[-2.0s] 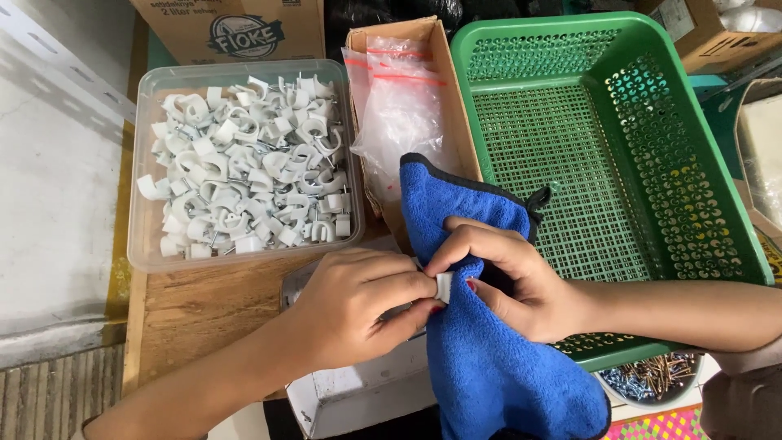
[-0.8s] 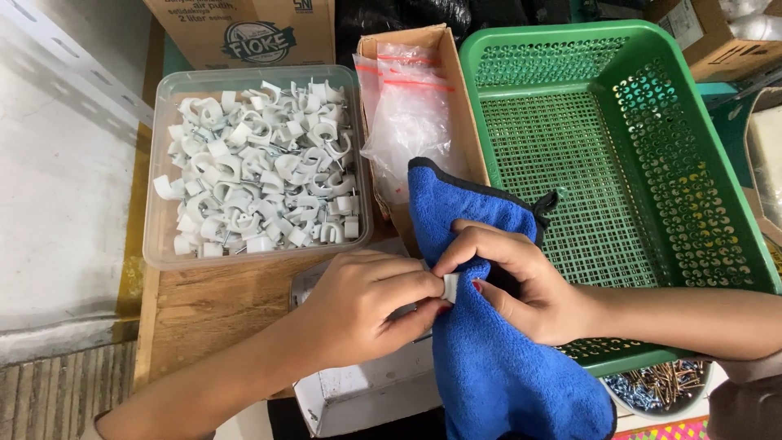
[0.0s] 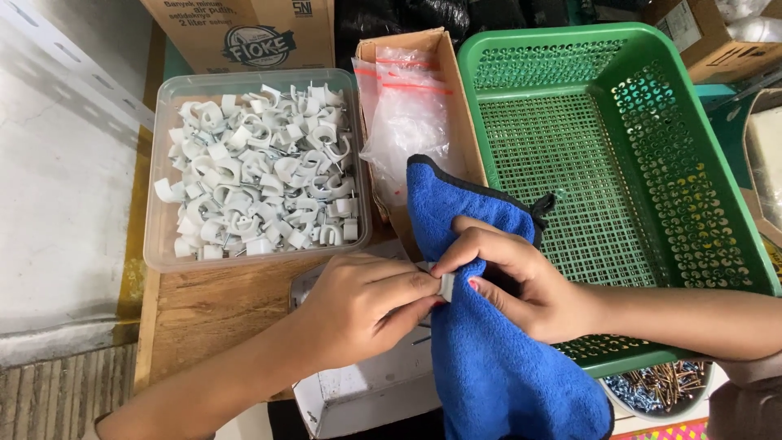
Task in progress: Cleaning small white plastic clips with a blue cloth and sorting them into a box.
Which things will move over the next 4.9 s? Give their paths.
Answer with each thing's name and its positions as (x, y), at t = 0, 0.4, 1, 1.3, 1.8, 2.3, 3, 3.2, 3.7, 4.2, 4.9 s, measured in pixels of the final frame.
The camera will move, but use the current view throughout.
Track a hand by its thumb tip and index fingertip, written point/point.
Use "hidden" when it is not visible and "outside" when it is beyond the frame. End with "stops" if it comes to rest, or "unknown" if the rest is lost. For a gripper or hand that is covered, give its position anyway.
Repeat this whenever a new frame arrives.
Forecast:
right hand: (466, 280)/(437, 274) (468, 277)/(438, 276) (469, 279)/(438, 276) (466, 289)/(438, 277) stops

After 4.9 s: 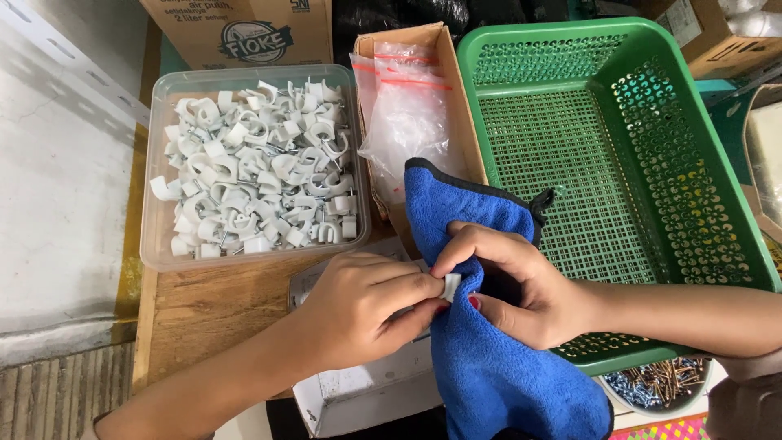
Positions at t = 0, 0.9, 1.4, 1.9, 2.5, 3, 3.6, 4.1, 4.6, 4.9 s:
small white plastic clip: (450, 287) (450, 287) (451, 287) (450, 287) (450, 287) (450, 287) (451, 287) (450, 287) (453, 303) (451, 307)
left hand: (443, 300)/(440, 292) (441, 300)/(438, 292) (442, 300)/(439, 292) (443, 300)/(440, 292) (442, 300)/(439, 292) (442, 299)/(439, 294) (442, 300)/(442, 292) (441, 299)/(441, 291) (439, 312)/(449, 304) (443, 319)/(445, 311)
right hand: (470, 292)/(437, 277) (469, 291)/(438, 276) (469, 291)/(437, 276) (468, 292)/(437, 277) (470, 289)/(437, 277) (467, 291)/(437, 276) (468, 291)/(438, 278) (470, 291)/(437, 275) (478, 313)/(417, 269) (480, 318)/(417, 285)

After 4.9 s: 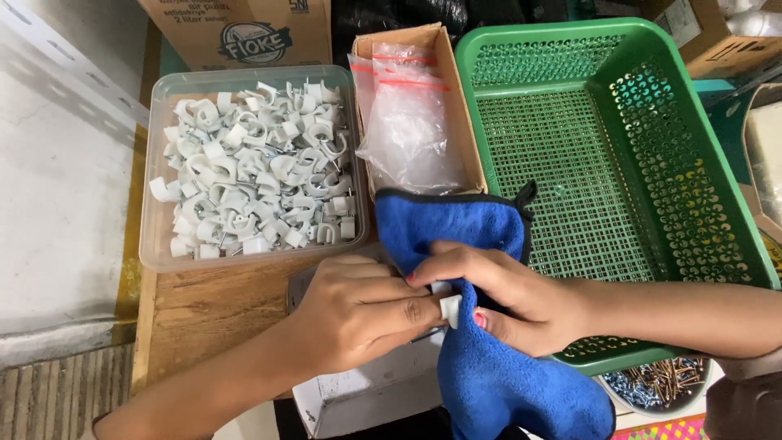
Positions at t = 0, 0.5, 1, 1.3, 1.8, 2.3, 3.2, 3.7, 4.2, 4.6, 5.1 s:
blue microfiber cloth: (491, 345) (491, 332) (479, 324) (479, 333) (476, 305) (475, 303) (476, 301) (468, 316) (473, 318) (475, 320) (484, 293)
small white plastic clip: (448, 307) (448, 307) (418, 277) (418, 274) (434, 287) (436, 290) (420, 265) (398, 244) (402, 248) (407, 261) (430, 278)
left hand: (440, 319)/(442, 311) (447, 304)/(428, 312) (417, 294)/(419, 280) (418, 288)/(419, 280) (431, 295)/(441, 281) (431, 307)/(434, 291) (433, 288)/(428, 283) (398, 269)/(417, 259) (389, 266)/(408, 264) (390, 276)/(423, 261) (410, 289)/(432, 277)
right hand: (476, 318)/(414, 285) (469, 299)/(440, 300) (462, 302)/(481, 259) (431, 303)/(439, 244) (439, 300)/(464, 229) (435, 309)/(458, 228) (436, 309)/(465, 226) (445, 299)/(429, 283) (434, 323)/(401, 328) (435, 327)/(413, 329) (469, 319)/(506, 269)

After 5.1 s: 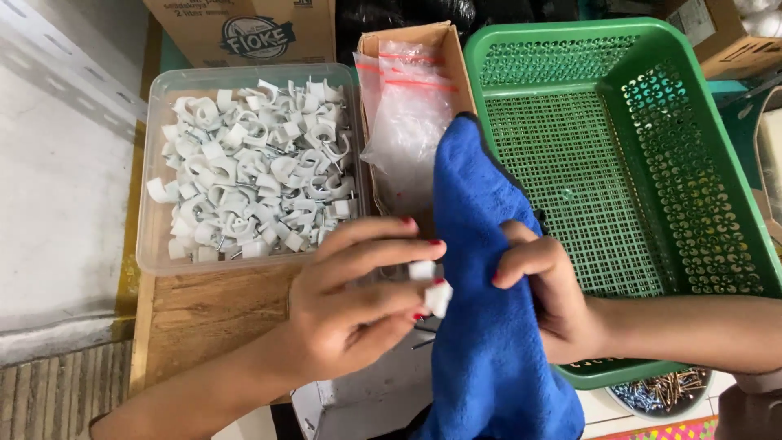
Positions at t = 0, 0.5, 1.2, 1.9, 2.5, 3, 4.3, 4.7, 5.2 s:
small white plastic clip: (434, 293) (458, 315) (456, 318) (453, 317) (455, 318) (453, 313) (453, 295) (452, 297) (446, 291)
left hand: (413, 305)/(435, 291) (447, 328)/(458, 321) (440, 319)/(453, 321) (444, 321)/(448, 329) (445, 317)/(445, 330) (444, 315)/(443, 323) (440, 309)/(448, 303) (444, 310)/(447, 310) (443, 306)/(444, 311)
right hand: (473, 333)/(513, 282) (476, 337)/(454, 311) (472, 345)/(455, 315) (468, 342)/(457, 321) (465, 340)/(465, 324) (462, 329)/(462, 319) (467, 318)/(458, 297) (458, 338)/(462, 302) (473, 318)/(466, 304)

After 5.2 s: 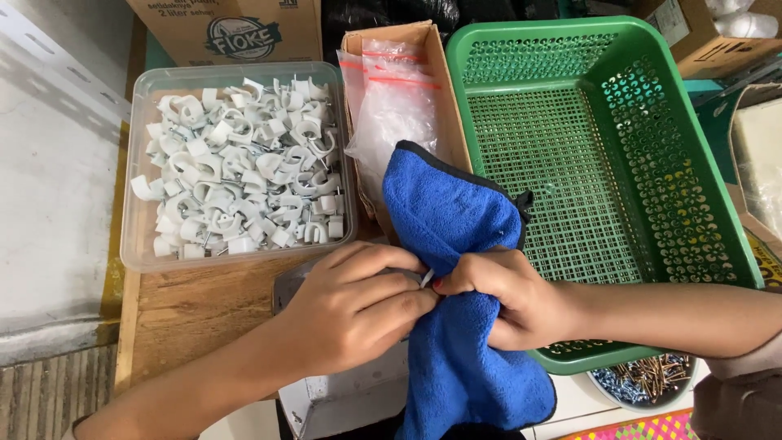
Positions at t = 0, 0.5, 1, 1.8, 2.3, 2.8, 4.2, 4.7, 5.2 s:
left hand: (427, 295)/(429, 301) (427, 300)/(422, 300) (428, 305)/(427, 302) (408, 291)/(429, 298) (413, 296)/(428, 296) (418, 300)/(431, 297) (418, 299)/(426, 298) stops
right hand: (457, 308)/(451, 295) (448, 307)/(453, 299) (437, 326)/(447, 294) (449, 309)/(450, 291) (444, 316)/(438, 288) (440, 320)/(437, 289) (463, 301)/(440, 282) (459, 299)/(441, 287) (460, 308)/(437, 291)

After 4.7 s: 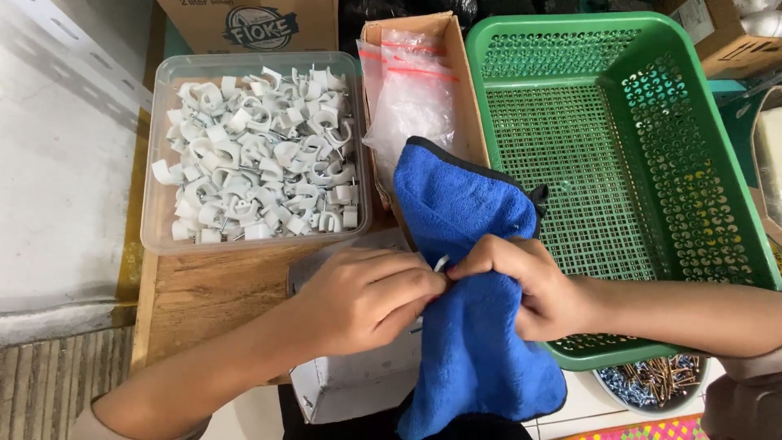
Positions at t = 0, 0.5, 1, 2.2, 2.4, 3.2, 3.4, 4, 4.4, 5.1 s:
small white plastic clip: (441, 265) (442, 273) (453, 291) (447, 283) (452, 288) (451, 283) (448, 282) (453, 288) (445, 280) (446, 277)
left hand: (437, 284)/(446, 295) (432, 282)/(440, 299) (436, 286)/(443, 303) (434, 281)/(440, 295) (444, 289)/(446, 303) (438, 286)/(441, 300) (434, 285)/(439, 296) (442, 289)/(438, 302) (431, 296)/(435, 304) (421, 278)/(435, 281)
right hand: (474, 289)/(456, 277) (475, 299)/(452, 281) (462, 305)/(450, 290) (459, 299)/(449, 289) (452, 306)/(450, 296) (455, 303)/(447, 290) (464, 295)/(445, 285) (458, 305)/(451, 298) (464, 307)/(457, 304) (499, 304)/(460, 256)

